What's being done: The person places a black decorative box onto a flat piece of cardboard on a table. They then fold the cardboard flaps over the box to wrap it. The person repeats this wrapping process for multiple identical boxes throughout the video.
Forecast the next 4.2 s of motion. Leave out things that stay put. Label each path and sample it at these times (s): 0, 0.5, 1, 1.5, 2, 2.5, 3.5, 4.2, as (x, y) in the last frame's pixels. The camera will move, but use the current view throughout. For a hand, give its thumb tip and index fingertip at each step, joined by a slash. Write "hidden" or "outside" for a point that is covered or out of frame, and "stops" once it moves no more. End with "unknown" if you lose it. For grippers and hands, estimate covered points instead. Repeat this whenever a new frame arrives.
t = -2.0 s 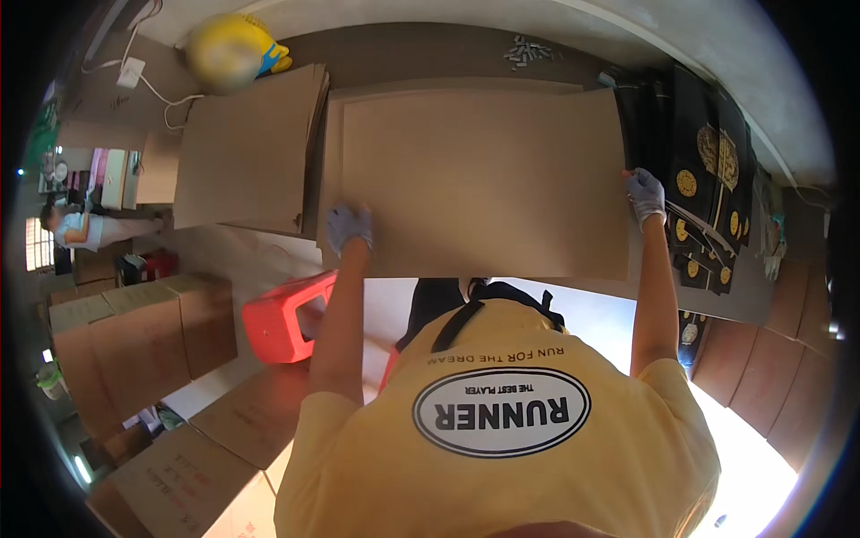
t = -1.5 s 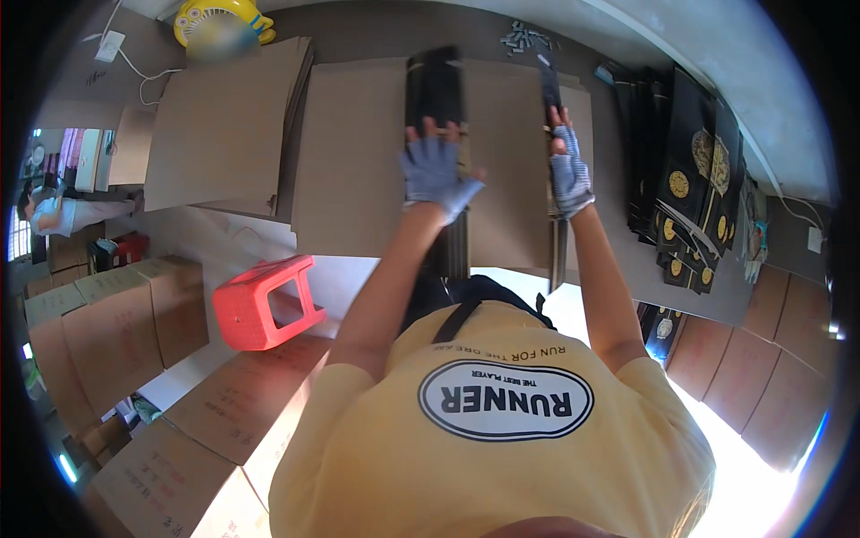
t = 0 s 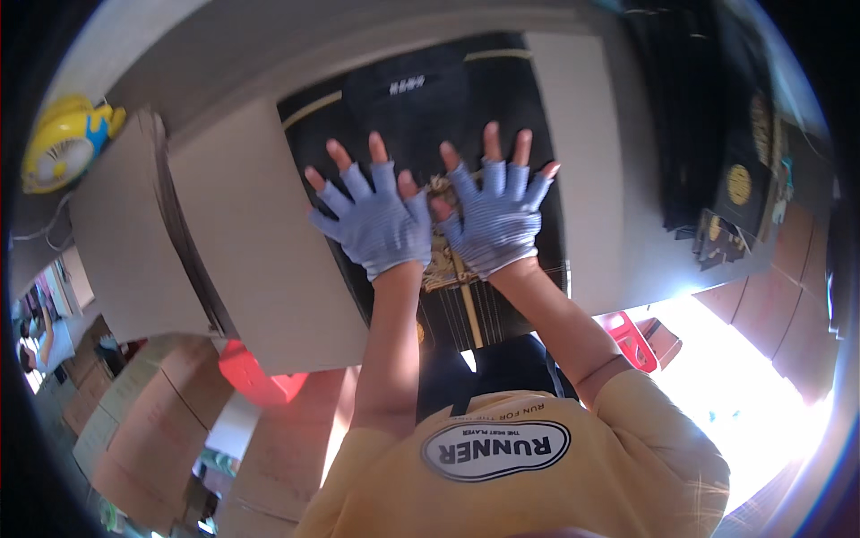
black printed cardboard sheet with brown back: (437, 195) (443, 201) (441, 210) (443, 234) (431, 199) (437, 223) (738, 118) (762, 132)
left hand: (404, 178)/(378, 137) (451, 247)/(442, 207) (457, 243)/(445, 205) (507, 286)/(480, 251) (482, 272)/(461, 240) (463, 279)/(442, 255) (729, 127)/(726, 86) (456, 253)/(442, 214)
right hand: (437, 200)/(447, 147) outside (537, 344)/(530, 316) (261, 127)/(254, 97) (358, 360)/(345, 344) (525, 243)/(536, 215) (730, 159)/(744, 147) (598, 184)/(611, 161)

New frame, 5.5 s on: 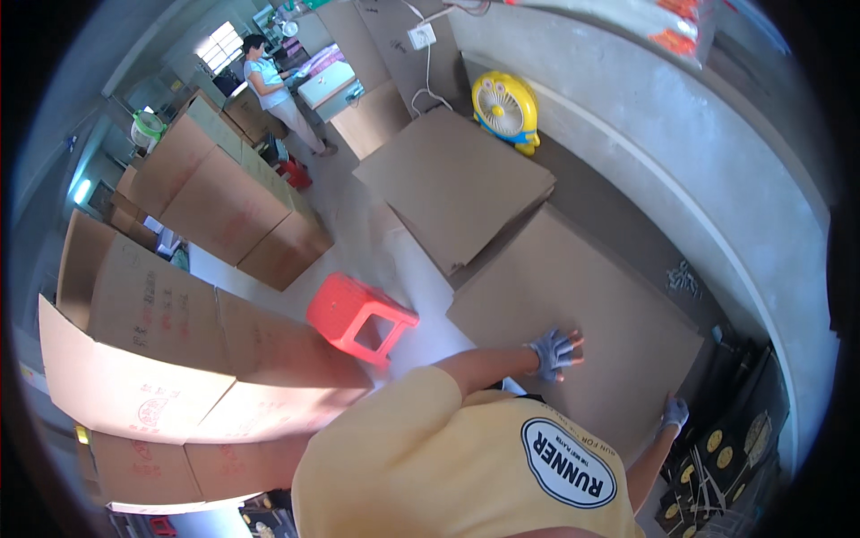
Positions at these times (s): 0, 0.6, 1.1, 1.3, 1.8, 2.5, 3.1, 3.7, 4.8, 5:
black printed cardboard sheet with brown back: (585, 323) (580, 339) (585, 359) (598, 361) (584, 360) (582, 356) (577, 353) (590, 368) (707, 414) (740, 436)
left hand: (561, 381)/(580, 359) (558, 379)/(565, 368) (511, 288)/(503, 282) (575, 314)/(583, 281) (597, 323)/(601, 301) (589, 346)/(597, 323) (566, 387)/(579, 364) (577, 419)/(582, 389) (568, 419)/(594, 394) (553, 415)/(575, 389)
right hand: (669, 394)/(669, 397) (680, 409)/(683, 411) (689, 405)/(694, 396) (663, 370)/(684, 347) (610, 338)/(631, 323) (600, 339)/(619, 323) (566, 425)/(592, 402) (569, 245)/(577, 233) (706, 464)/(725, 463) (736, 449)/(754, 451)

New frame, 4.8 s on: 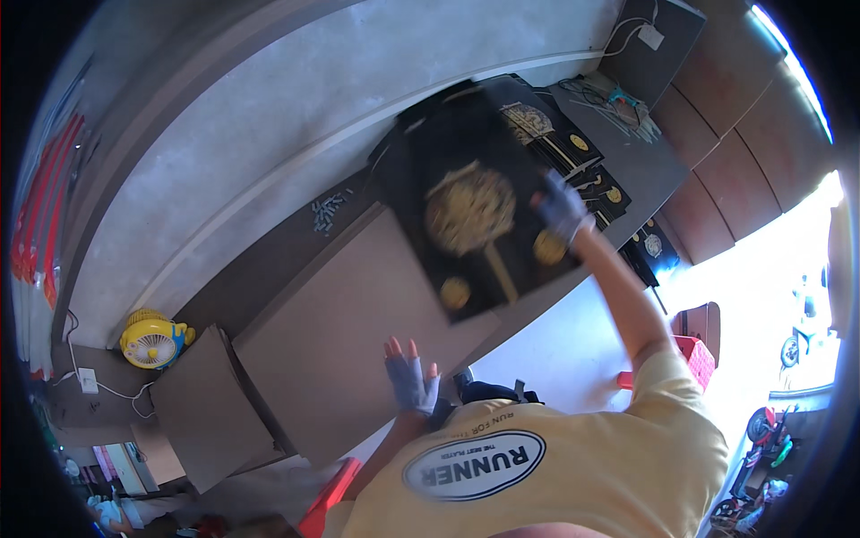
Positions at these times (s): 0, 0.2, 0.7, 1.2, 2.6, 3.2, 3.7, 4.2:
black printed cardboard sheet with brown back: (470, 202) (518, 148) (523, 140) (513, 142) stops
black printed cardboard sheet with brown back: (349, 330) (349, 330) (349, 330) (349, 330) (388, 321) (385, 324) (396, 328) (388, 326)
left hand: (436, 368)/(411, 342) (431, 381)/(404, 359) (428, 404)/(403, 384) (439, 397)/(415, 377) (368, 322)/(345, 313) (373, 327)/(353, 317) (423, 348)/(401, 333) (430, 345)/(408, 333)
right hand: (532, 200)/(541, 171) (532, 151)/(544, 124) (496, 163)/(495, 139) (430, 260)/(444, 241) (379, 301)/(370, 272) (377, 318)/(366, 296) (355, 241)/(346, 226) (374, 332)/(355, 322)

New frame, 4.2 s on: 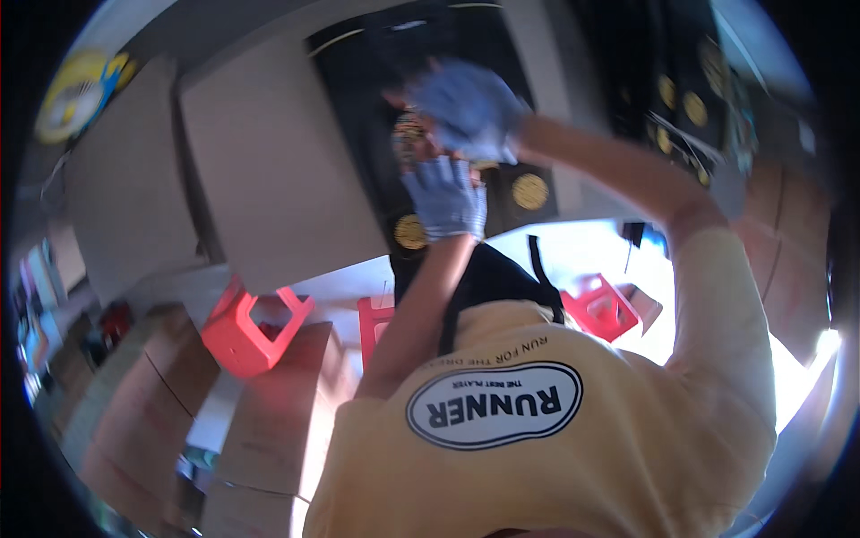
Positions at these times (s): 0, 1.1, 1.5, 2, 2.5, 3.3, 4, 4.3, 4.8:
black printed cardboard sheet with brown back: (430, 121) (456, 133) (451, 118) (423, 135) (422, 143) (670, 52) (706, 63) stops
black printed cardboard sheet with brown back: (275, 168) (275, 168) (275, 168) (275, 168) (275, 168) (275, 168) (275, 168) (275, 168) (365, 129)
left hand: (473, 174)/(453, 144) (478, 160)/(453, 129) (477, 157)/(454, 127) (451, 183)/(438, 144) (522, 203)/(538, 168) (698, 64)/(699, 31) (698, 78)/(709, 53) (487, 151)/(470, 116) (416, 211)/(411, 179)
right hand: (424, 125)/(399, 97) (296, 157)/(268, 135) (361, 333)/(357, 330) (489, 230)/(470, 231) (481, 226)/(473, 227) (676, 143)/(667, 142) (601, 191)/(593, 182) (558, 152)/(557, 128) (554, 74)/(569, 80)

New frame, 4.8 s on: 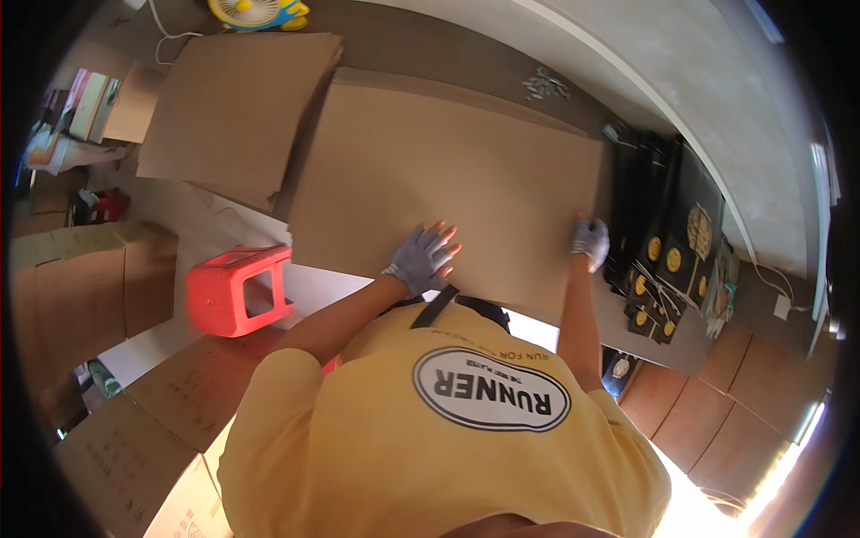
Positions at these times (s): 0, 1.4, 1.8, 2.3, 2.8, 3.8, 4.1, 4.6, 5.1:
black printed cardboard sheet with brown back: (450, 188) (483, 188) (485, 198) (500, 207) (485, 205) (481, 204) (476, 229) (476, 220) (477, 207)
left hand: (445, 264)/(454, 240) (357, 189)/(342, 170) (362, 162)/(342, 163) (468, 168)/(452, 134) (474, 171)/(471, 143) (473, 174)/(476, 147) (471, 166)/(474, 140) (469, 168)/(470, 142) (465, 222)/(466, 192)
right hand: (579, 212)/(588, 221) (617, 212)/(620, 210) (619, 210)/(622, 206) (567, 180)/(580, 155) (509, 175)/(522, 151) (490, 184)/(504, 159) (491, 181)/(508, 157) (471, 223)/(482, 197) (461, 269)/(471, 241)

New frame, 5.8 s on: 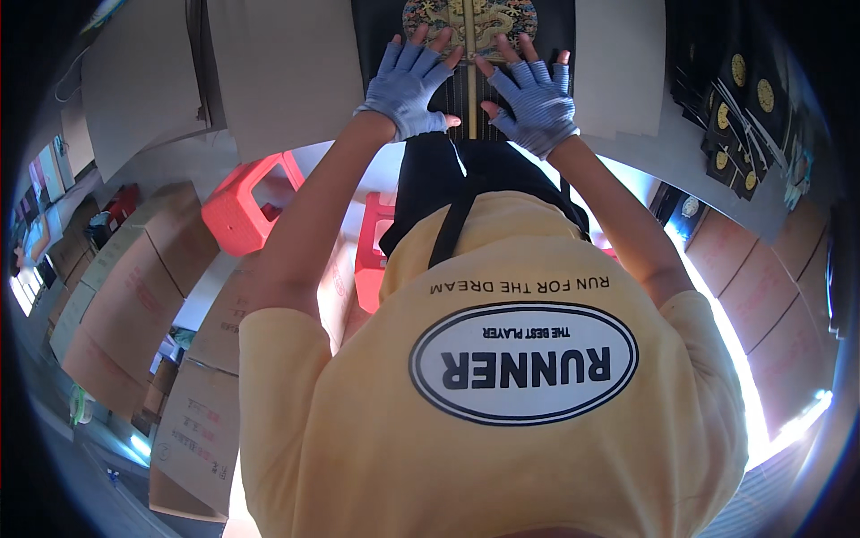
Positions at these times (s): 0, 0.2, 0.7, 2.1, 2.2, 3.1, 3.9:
black printed cardboard sheet with brown back: (468, 30) (468, 33) (468, 27) (466, 21) (467, 19) (465, 13) (492, 21)
left hand: (454, 121)/(462, 48) (456, 121)/(462, 48) (455, 122)/(470, 55) (460, 141)/(474, 68) (459, 136)/(473, 63) (460, 126)/(474, 57) (516, 92)/(502, 47)
right hand: (484, 103)/(476, 61) (488, 105)/(478, 62) (486, 104)/(479, 64) outside outside (519, 174)/(508, 161) (327, 111)/(296, 100)

